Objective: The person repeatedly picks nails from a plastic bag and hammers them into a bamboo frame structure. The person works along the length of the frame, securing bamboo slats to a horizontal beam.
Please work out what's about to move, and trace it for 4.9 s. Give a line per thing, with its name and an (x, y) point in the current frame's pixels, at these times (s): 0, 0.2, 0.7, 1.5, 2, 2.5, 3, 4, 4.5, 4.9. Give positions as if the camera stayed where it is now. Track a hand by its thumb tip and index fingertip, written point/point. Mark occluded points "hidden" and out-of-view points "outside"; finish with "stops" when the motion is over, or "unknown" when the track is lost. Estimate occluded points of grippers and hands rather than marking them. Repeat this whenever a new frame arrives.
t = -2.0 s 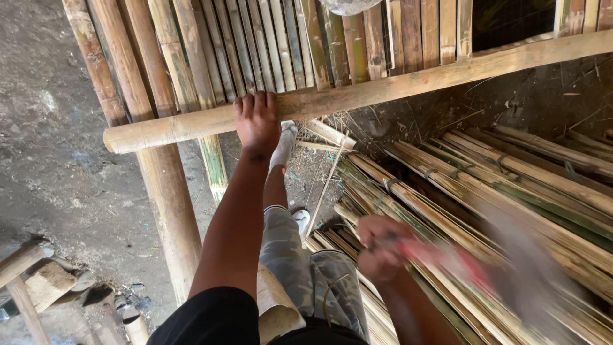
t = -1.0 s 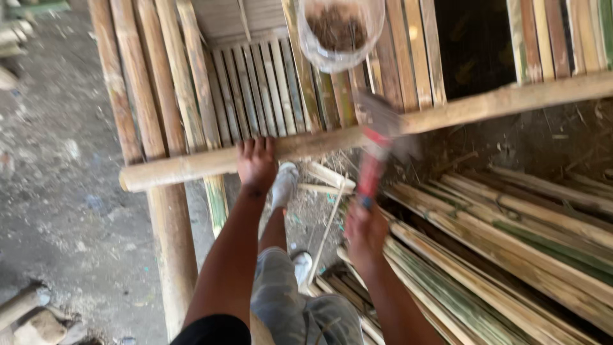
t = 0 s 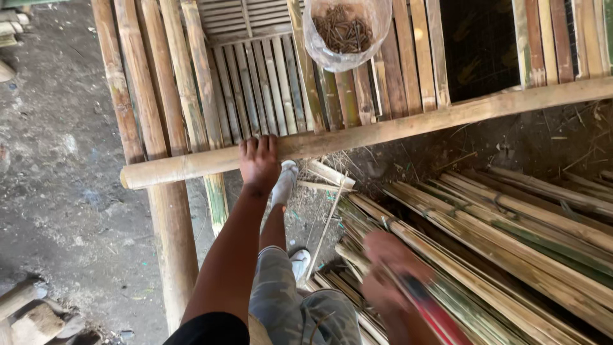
claw hammer with red handle: (436, 318) (367, 165) (458, 177) (368, 166) (361, 184) (351, 189) (332, 169) (380, 227) (407, 206) (424, 188)
left hand: (270, 147)/(269, 135) (270, 155)/(271, 140) (270, 153)/(269, 138) (273, 152)/(269, 135) (266, 163)/(267, 149) outside (333, 42)/(333, 44) (357, 83)/(361, 83) (374, 126)/(377, 124) (375, 124)/(378, 126)
right hand: (387, 256)/(371, 247) (360, 218)/(351, 224) (403, 235)/(382, 225) (362, 211)/(359, 222) (368, 222)/(364, 235) (356, 214)/(355, 219) (336, 183)/(333, 198) (376, 255)/(372, 266) (407, 238)/(396, 240) (416, 220)/(400, 220)

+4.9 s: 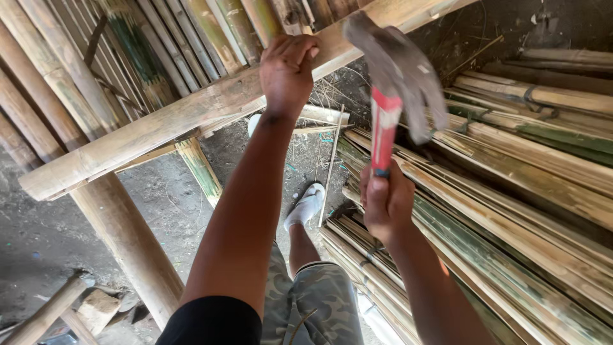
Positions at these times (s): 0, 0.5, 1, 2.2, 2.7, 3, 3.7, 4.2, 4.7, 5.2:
claw hammer with red handle: (385, 125) (351, 90) (365, 69) (352, 79) (357, 82) (353, 114) (390, 143) (361, 36) outside outside
left hand: (312, 43)/(316, 45) (314, 44)/(319, 43) (310, 73)/(296, 37) (307, 80)/(297, 46) (306, 80)/(297, 46) (308, 82)/(296, 48) (306, 82)/(294, 48) (271, 44)/(276, 31) outside outside
right hand: (374, 176)/(363, 175) (369, 147)/(362, 156) (364, 139)/(356, 149) (358, 127)/(359, 136) (363, 130)/(365, 139) (362, 152)/(360, 150) (379, 165)/(370, 143) (356, 89)/(342, 114) (335, 43)/(319, 66) (339, 34)/(320, 62)

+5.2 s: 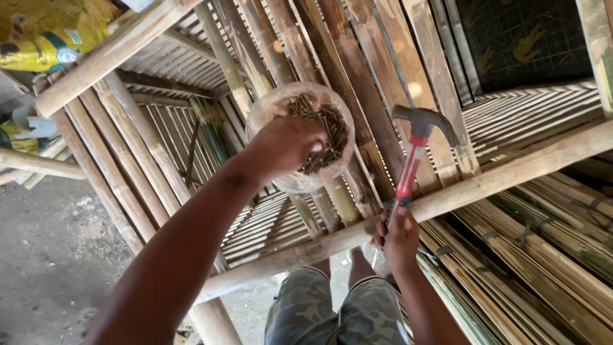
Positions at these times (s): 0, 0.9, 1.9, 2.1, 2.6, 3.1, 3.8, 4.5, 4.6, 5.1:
claw hammer with red handle: (410, 169) (423, 224) (242, 322) outside (264, 304) (248, 283) (241, 309) (250, 314) (251, 330) outside
metal nail: hidden (202, 296) (229, 276) (229, 276) hidden hidden hidden hidden hidden hidden
left hand: (316, 146)/(323, 148) (197, 290)/(190, 282) (225, 274)/(229, 274) (224, 277)/(227, 275) (224, 299)/(186, 271) (206, 290)/(189, 280) (210, 289)/(192, 280) (214, 286)/(192, 277) (210, 285)/(189, 275) (215, 283)/(193, 275)
right hand: (403, 208)/(385, 218) (411, 246)/(399, 238) outside/(258, 341) outside (268, 332)/(275, 326) (253, 297)/(266, 300) (246, 338)/(260, 329) (256, 338)/(267, 339) outside outside

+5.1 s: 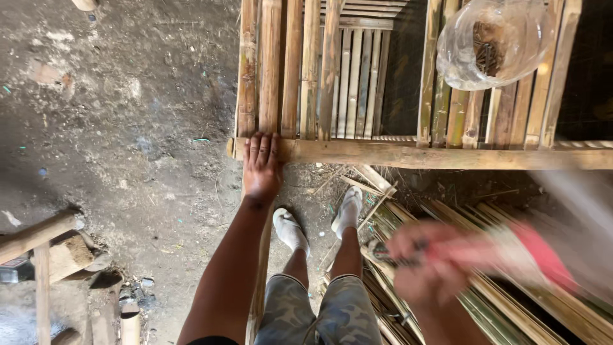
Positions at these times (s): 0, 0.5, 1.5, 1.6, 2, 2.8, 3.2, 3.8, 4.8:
claw hammer with red handle: (493, 251) (461, 283) (370, 166) (401, 177) (381, 190) (455, 141) (446, 130) stops
left hand: (281, 157)/(274, 134) (278, 160)/(272, 136) (280, 156)/(275, 131) (281, 158)/(275, 133) (276, 157)/(274, 134) (446, 84)/(447, 73) (462, 55)/(467, 57) (441, 58)/(439, 62) (504, 46)/(508, 42)
right hand: (436, 264)/(419, 244) (351, 211)/(350, 206) (363, 189)/(365, 196) (380, 201)/(381, 201) (366, 206)/(368, 202) (461, 148)/(474, 146) (455, 143)/(462, 128) (450, 143)/(457, 131) (454, 139)/(463, 138)

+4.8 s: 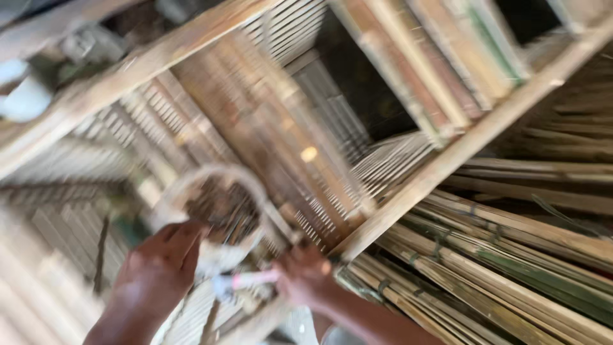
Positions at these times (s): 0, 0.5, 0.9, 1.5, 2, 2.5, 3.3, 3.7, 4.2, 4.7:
claw hammer with red handle: (254, 279) (222, 341) outside outside outside outside outside outside outside outside
left hand: (198, 238)/(203, 225) outside outside outside outside outside outside outside outside outside
right hand: (274, 271)/(279, 268) outside outside outside outside outside outside outside outside outside

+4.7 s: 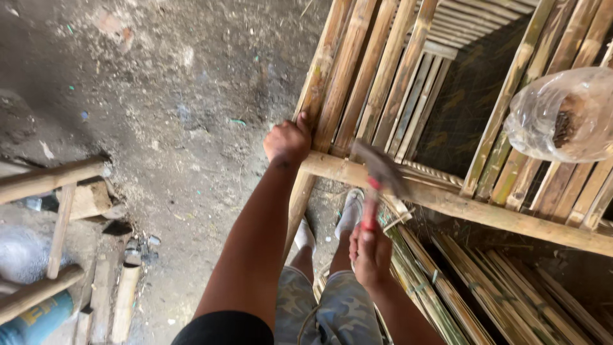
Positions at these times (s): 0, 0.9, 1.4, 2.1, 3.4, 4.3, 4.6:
claw hammer with red handle: (371, 203) (348, 186) (379, 201) (498, 203) (505, 191) (384, 244) (350, 254)
left hand: (302, 108)/(290, 130) (303, 110)/(293, 134) (273, 117)/(276, 129) (576, 113)/(591, 102) (573, 117)/(568, 114) (307, 172)/(305, 169) (310, 166)/(313, 163)
right hand: (366, 231)/(354, 231) (354, 216)/(352, 226) (383, 228)/(374, 236) (518, 223)/(528, 216) (524, 209)/(530, 209) (386, 256)/(390, 252) (358, 259)/(362, 248)

